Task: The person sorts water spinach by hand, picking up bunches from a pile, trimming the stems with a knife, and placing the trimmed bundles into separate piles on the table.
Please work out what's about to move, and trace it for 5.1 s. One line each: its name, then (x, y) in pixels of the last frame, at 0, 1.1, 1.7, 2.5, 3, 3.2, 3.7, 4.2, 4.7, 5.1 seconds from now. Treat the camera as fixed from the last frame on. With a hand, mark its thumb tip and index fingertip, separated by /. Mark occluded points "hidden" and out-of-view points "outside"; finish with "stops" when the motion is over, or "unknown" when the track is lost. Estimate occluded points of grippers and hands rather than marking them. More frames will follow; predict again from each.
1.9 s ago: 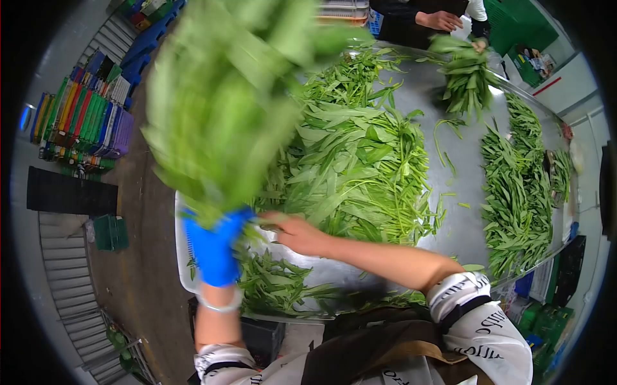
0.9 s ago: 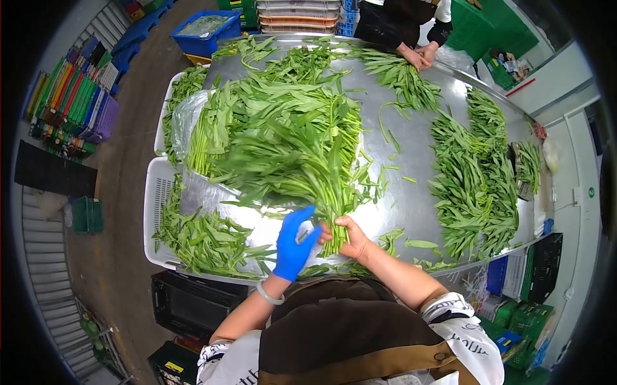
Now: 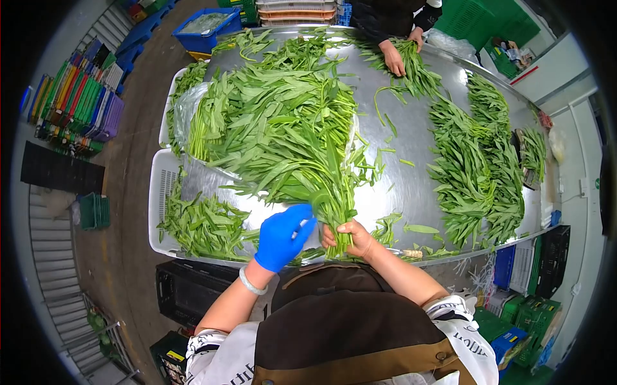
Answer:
bunch of water spinach: (318, 188) (325, 192) (317, 195) (319, 192) (314, 195) (315, 198) (292, 219) (281, 248) (305, 243) (308, 252)
knife with wooden handle: (404, 252) (404, 252) (404, 252) (404, 252) (404, 252) (404, 252) (404, 252) (397, 251) (358, 227) (337, 223)
left hand: (310, 222)/(310, 211) (249, 197)/(246, 193) (295, 183)/(291, 175) (296, 203)/(299, 191) (293, 208)/(292, 204) (242, 192)/(232, 177) (315, 249)/(340, 227) (284, 230)/(289, 208) (318, 226)/(327, 211) (328, 241)/(333, 230)
right hand: (341, 229)/(325, 225) (348, 235)/(335, 232) (340, 242)/(326, 232) (332, 241)/(325, 232) (330, 247)/(323, 236) (331, 249)/(325, 237) (325, 266)/(314, 241) (391, 250)/(392, 246) (366, 236)/(363, 224) (349, 232)/(349, 221)

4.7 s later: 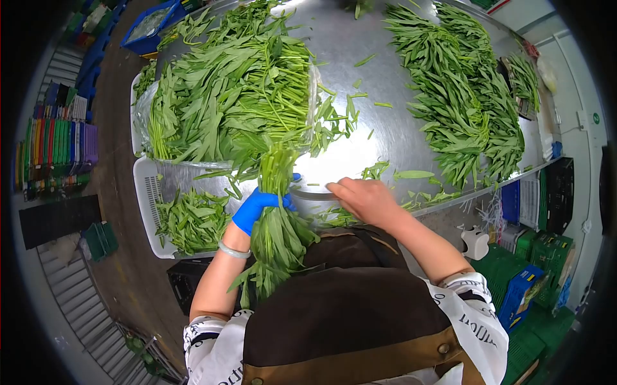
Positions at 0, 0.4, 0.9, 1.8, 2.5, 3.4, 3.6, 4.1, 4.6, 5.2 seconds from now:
bunch of water spinach: (277, 221) (281, 231) (259, 215) (329, 211) (326, 186) (336, 198) (343, 189) (345, 199) (342, 211) (337, 220)
knife with wooden handle: (326, 194) (305, 193) (350, 204) hidden hidden hidden hidden hidden hidden hidden
left hand: (284, 201)/(295, 179) (299, 215)/(305, 201) (258, 194)/(250, 177) (312, 180)/(305, 168) (288, 197)/(289, 172) (308, 199)/(307, 186) (261, 178)/(267, 172) (240, 177)/(241, 168) (250, 169)/(251, 158) (237, 167)/(242, 165)
right hand: (342, 200)/(334, 188) (323, 199)/(320, 187) (361, 214)/(359, 199) (336, 235)/(330, 198) (354, 217)/(349, 179) (376, 223)/(365, 180) (386, 221)/(383, 176) (396, 225)/(383, 184) (396, 224)/(372, 195) (387, 231)/(364, 203)

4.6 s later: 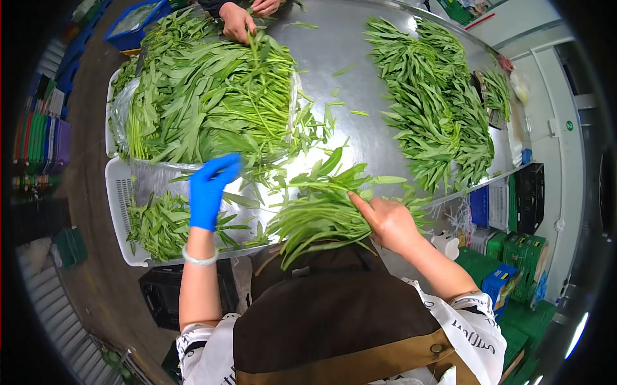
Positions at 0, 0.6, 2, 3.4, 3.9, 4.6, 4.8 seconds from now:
bunch of water spinach: (326, 212) (321, 221) (304, 228) (316, 205) (319, 195) (325, 181) (327, 181)
left hand: (236, 169)/(235, 158) (219, 168)/(223, 167) (282, 233)/(284, 217) (277, 203)/(275, 186) (218, 172)/(214, 162) (255, 180)/(250, 190) (228, 175)/(229, 171)
right hand: (377, 223)/(355, 195) (369, 230)/(349, 203) (360, 232)/(326, 208) (347, 235)/(337, 198) (341, 235)/(339, 193) (337, 220)/(337, 185) (337, 216)/(336, 187)

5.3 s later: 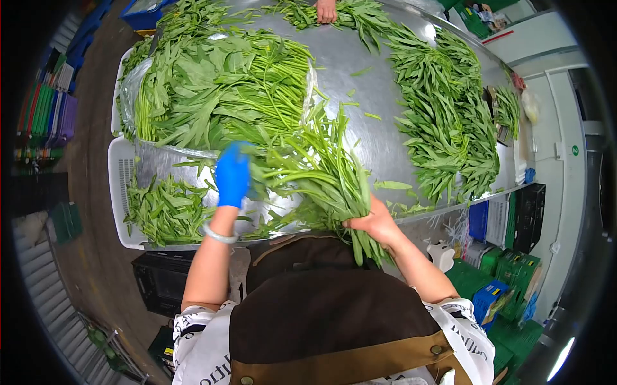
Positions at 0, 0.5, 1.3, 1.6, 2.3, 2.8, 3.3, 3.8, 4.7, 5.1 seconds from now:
bunch of water spinach: (335, 185) (333, 185) (344, 193) (345, 194) (350, 191) (354, 193) (358, 194) (362, 186) (357, 190) (363, 193)
left hand: (243, 154)/(242, 149) (290, 191)/(298, 170) (247, 159)/(249, 153) (248, 157)/(253, 147) (237, 141)/(238, 137) (279, 161)/(276, 154) (257, 189)/(250, 174) (285, 200)/(286, 180) (311, 200)/(303, 149) (281, 176)/(282, 175)
right hand: (346, 223)/(348, 188) (344, 225)/(340, 196) (357, 233)/(348, 203) (362, 233)/(351, 205) (367, 234)/(354, 204) unknown

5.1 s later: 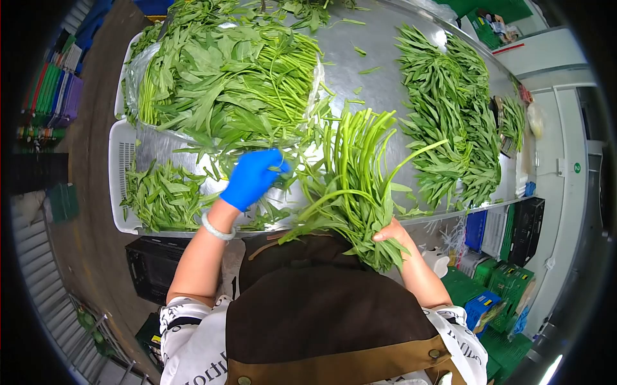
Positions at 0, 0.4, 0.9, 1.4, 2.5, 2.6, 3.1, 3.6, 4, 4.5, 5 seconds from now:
bunch of water spinach: (362, 191) (361, 194) (357, 195) (355, 193) (370, 182) (369, 187) (354, 181) (320, 185) (317, 199) (313, 195) (340, 158)
left hand: (281, 167)/(282, 166) (284, 161)/(280, 150) (237, 121)/(247, 125) (304, 162)/(301, 151) (272, 184)/(273, 178) (244, 166)/(244, 163) (306, 201)/(321, 180) (322, 184)/(324, 165) (305, 172)/(306, 151) (318, 194)/(325, 169) (346, 200)/(357, 195)
right hand: (374, 239)/(355, 211) (377, 240)/(355, 213) (374, 246)/(354, 218) (371, 245)/(349, 214) (375, 219)/(358, 198) (373, 222)/(356, 200) (361, 219)/(346, 197) (327, 234)/(338, 195) (328, 224)/(333, 181) (388, 180)/(383, 176) (352, 231)/(336, 209)

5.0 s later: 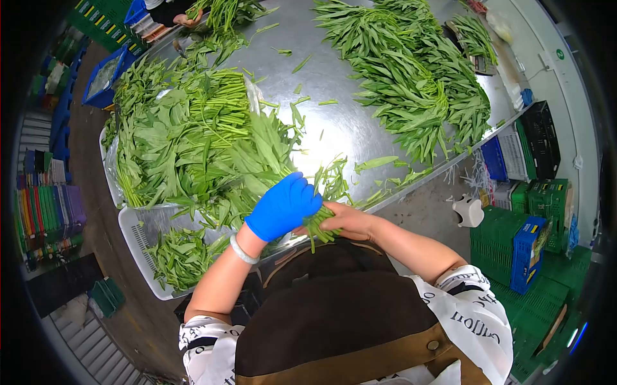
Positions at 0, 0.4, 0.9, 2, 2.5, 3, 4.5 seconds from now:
bunch of water spinach: (280, 173) (303, 172) (314, 166) (343, 135) (308, 169) (307, 170) (292, 160)
left hand: (306, 208)/(313, 199) (275, 176)/(274, 146) (305, 198)/(321, 201) (292, 198)/(299, 193) (298, 196)/(308, 194) (299, 199)/(305, 202) (304, 211)/(304, 196)
right hand: (314, 238)/(299, 220) (322, 212)/(318, 204) (310, 204)/(309, 202) (355, 162)/(351, 152) (304, 205)/(307, 200) (314, 200)/(309, 197) (287, 229)/(284, 204)

